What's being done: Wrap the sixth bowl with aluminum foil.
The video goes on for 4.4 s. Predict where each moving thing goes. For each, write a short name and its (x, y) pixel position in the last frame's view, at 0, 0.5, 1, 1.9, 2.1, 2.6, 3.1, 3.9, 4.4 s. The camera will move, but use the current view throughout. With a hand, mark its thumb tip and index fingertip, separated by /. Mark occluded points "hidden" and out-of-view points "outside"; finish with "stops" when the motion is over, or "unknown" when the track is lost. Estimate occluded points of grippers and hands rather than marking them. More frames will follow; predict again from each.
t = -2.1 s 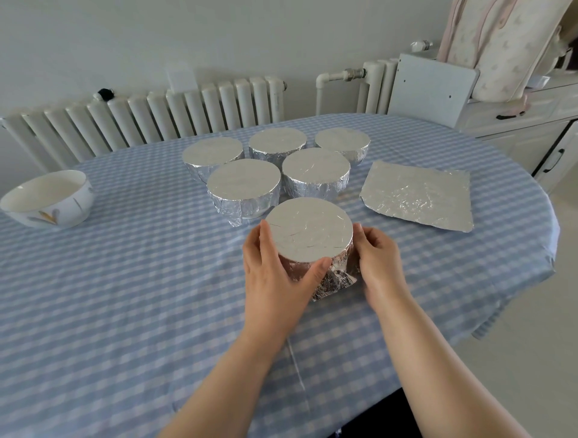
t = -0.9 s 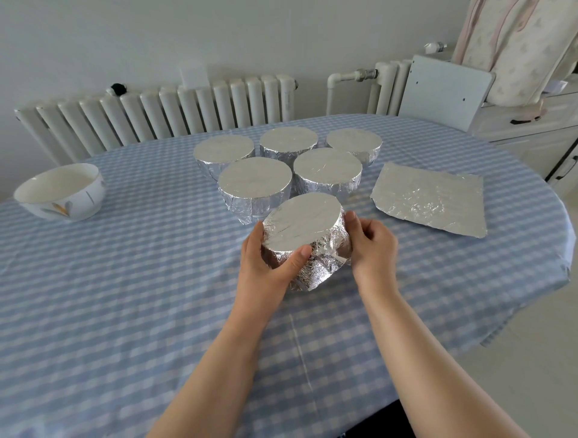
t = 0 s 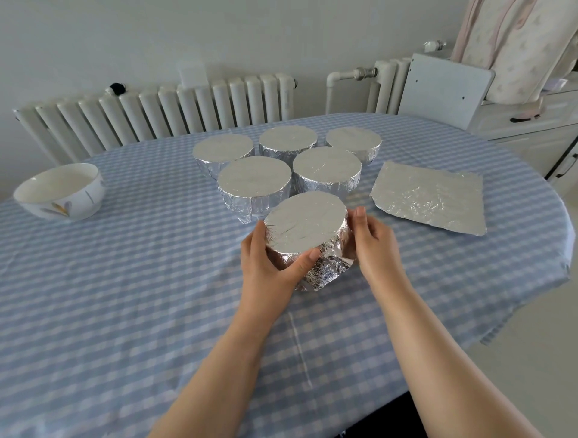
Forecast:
left hand: (320, 255)/(278, 218) (324, 254)/(281, 218) (317, 249)/(277, 218) (325, 248)/(279, 216) (315, 245)/(278, 216) (315, 246)/(274, 214) (324, 244)/(272, 212) (309, 233)/(279, 214) (304, 233)/(277, 215)
right hand: (357, 205)/(334, 218) (341, 212)/(323, 213) (337, 220)/(336, 216) (347, 221)/(342, 214) (347, 214)/(346, 226) (348, 228)/(339, 228) (340, 249)/(342, 236) (338, 226)/(336, 217) (348, 211)/(343, 220)

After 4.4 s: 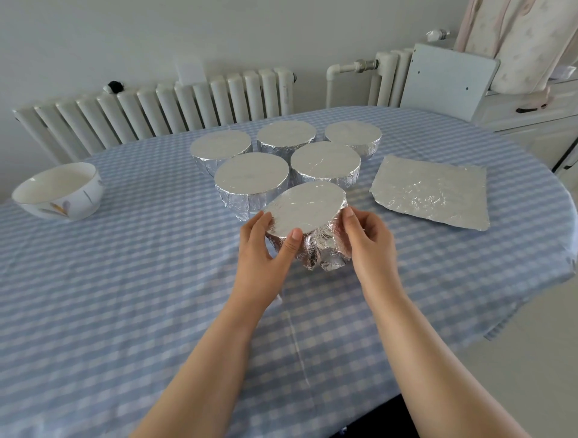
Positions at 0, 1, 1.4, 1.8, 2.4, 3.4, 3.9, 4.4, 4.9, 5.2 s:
foil-covered bowl: (309, 223) (320, 228) (321, 229) (320, 227) (313, 223) (307, 218) (308, 219) (317, 224) stops
left hand: (300, 230)/(274, 212) (324, 241)/(286, 210) (323, 240)/(288, 211) (330, 242)/(283, 211) (319, 232)/(277, 212) (310, 232)/(273, 215) (312, 233)/(276, 215) (330, 247)/(296, 222) (332, 247)/(295, 222) (325, 242)/(293, 224)
right hand: (346, 207)/(341, 216) (368, 210)/(356, 225) (368, 215)/(366, 207) (365, 210)/(351, 197) (352, 215)/(345, 210) (337, 215)/(342, 211) (336, 226)/(342, 215) (372, 197)/(348, 232) (347, 215)/(353, 217) (362, 209)/(347, 211)

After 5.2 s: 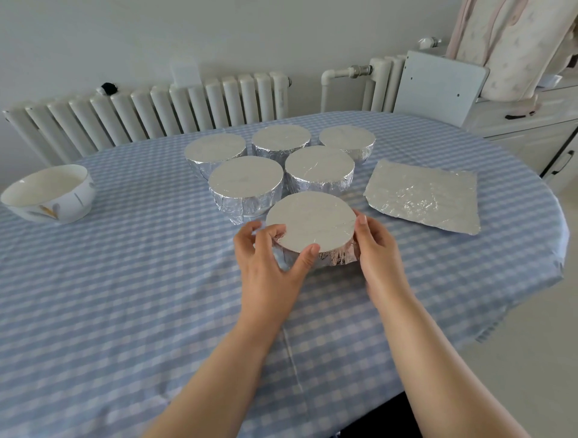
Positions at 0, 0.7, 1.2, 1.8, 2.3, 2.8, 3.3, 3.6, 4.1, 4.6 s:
foil-covered bowl: (312, 229) (312, 228) (312, 229) (295, 222) (292, 222) (295, 222) (300, 223) (306, 225) (307, 226) (299, 223)
left hand: (318, 246)/(287, 228) (321, 248)/(287, 227) (321, 248)/(289, 227) (288, 232)/(269, 225) (288, 231)/(267, 229) (292, 235)/(269, 228) (311, 239)/(268, 217) (318, 253)/(280, 219) (307, 258)/(279, 221) (311, 257)/(269, 219)
right hand: (356, 214)/(341, 215) (350, 217)/(348, 219) (352, 218)/(344, 232) (333, 215)/(333, 214) (341, 228)/(327, 210) (338, 237)/(324, 212) (318, 243)/(325, 227) (326, 224)/(338, 224) (325, 220)/(330, 222) (339, 217)/(336, 222)

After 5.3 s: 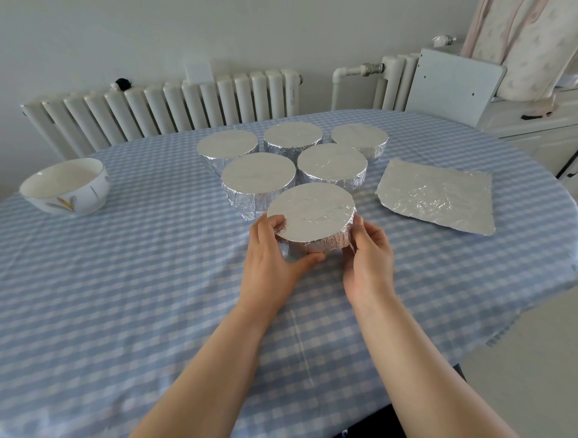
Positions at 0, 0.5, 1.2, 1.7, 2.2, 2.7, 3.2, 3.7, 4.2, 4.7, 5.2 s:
foil-covered bowl: (312, 220) (314, 222) (306, 219) (319, 224) (316, 227) (316, 226) (315, 226) (315, 226) (316, 227) (315, 227) (263, 217)
left hand: (322, 255)/(281, 216) (331, 253)/(284, 214) (325, 248)/(277, 215) (322, 244)/(284, 208) (319, 246)/(280, 215) (321, 246)/(281, 217) (322, 246)/(282, 218) (323, 247)/(282, 218) (320, 250)/(277, 210) (295, 237)/(295, 240) (236, 231)/(241, 231)
right hand: (354, 216)/(352, 221) (350, 228)/(356, 222) (345, 231)/(348, 217) (356, 213)/(349, 218) (355, 216)/(349, 226) (363, 221)/(353, 233) (357, 224)/(348, 235) (370, 238)/(358, 226) (359, 242)/(353, 236) (375, 209)/(355, 233) (337, 203)/(314, 221)

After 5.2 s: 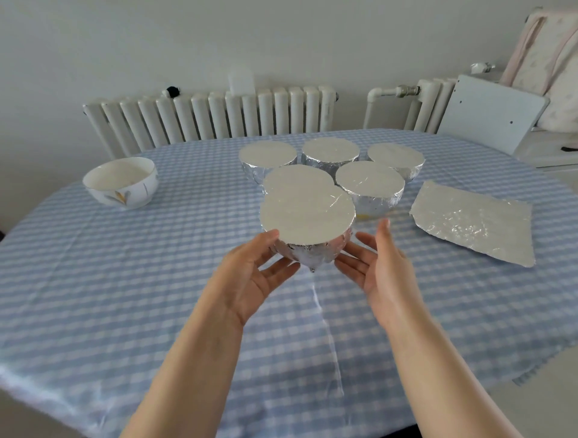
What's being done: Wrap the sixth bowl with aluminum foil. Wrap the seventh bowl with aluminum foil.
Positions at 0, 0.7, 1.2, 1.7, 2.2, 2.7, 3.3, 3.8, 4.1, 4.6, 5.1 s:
foil-covered bowl: (307, 226) (217, 188) (221, 194) stops
white bowl with leaf pattern: (122, 182) (122, 182) (122, 182) (120, 181) (123, 180) (224, 108) (378, 212) (382, 254) (374, 255) hidden hidden
aluminum foil sheet: (474, 221) (474, 221) (474, 221) (474, 221) (474, 221) (474, 221) (474, 221) (474, 224) (432, 184) (382, 239) (364, 245)
left hand: (283, 237)/(288, 237) (207, 195)/(204, 201) (180, 191)/(181, 208) (126, 186)/(119, 194) (128, 183)/(123, 188) (216, 126)/(215, 123) (338, 210)/(350, 199) (341, 238)/(357, 229) (330, 216)/(348, 226) (322, 241)/(330, 238) (307, 216)/(304, 202)
right hand: (379, 219)/(352, 234) (265, 226)/(262, 229) (267, 229)/(262, 230) (258, 220)/(251, 223) (262, 213)/(255, 215) (323, 198)/(315, 200) (411, 241)/(403, 235) (429, 225)/(440, 209) (426, 220)/(424, 200) (363, 242)/(358, 241) (368, 252)/(370, 223)

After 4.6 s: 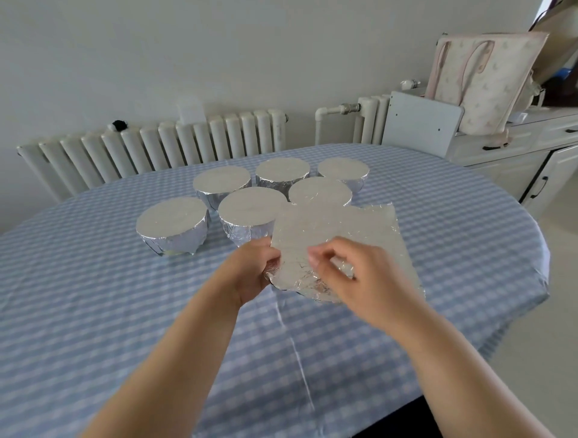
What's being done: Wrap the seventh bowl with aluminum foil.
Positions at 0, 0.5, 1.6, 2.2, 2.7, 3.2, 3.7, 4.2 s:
aluminum foil sheet: (339, 248) (324, 257) (331, 261) (334, 265) stops
left hand: (280, 259)/(288, 254) (261, 237)/(258, 223) (331, 251)/(328, 221) (353, 277)/(330, 228) (357, 293)/(333, 224) (354, 293)/(329, 229) (355, 292)/(331, 229) (354, 297)/(330, 230)
right hand: (309, 257)/(307, 256) (322, 264)/(322, 235) (336, 245)/(328, 216) (338, 240)/(333, 212) (330, 225)/(322, 215) (365, 211)/(343, 240) (344, 225)/(343, 211) (337, 274)/(341, 230)

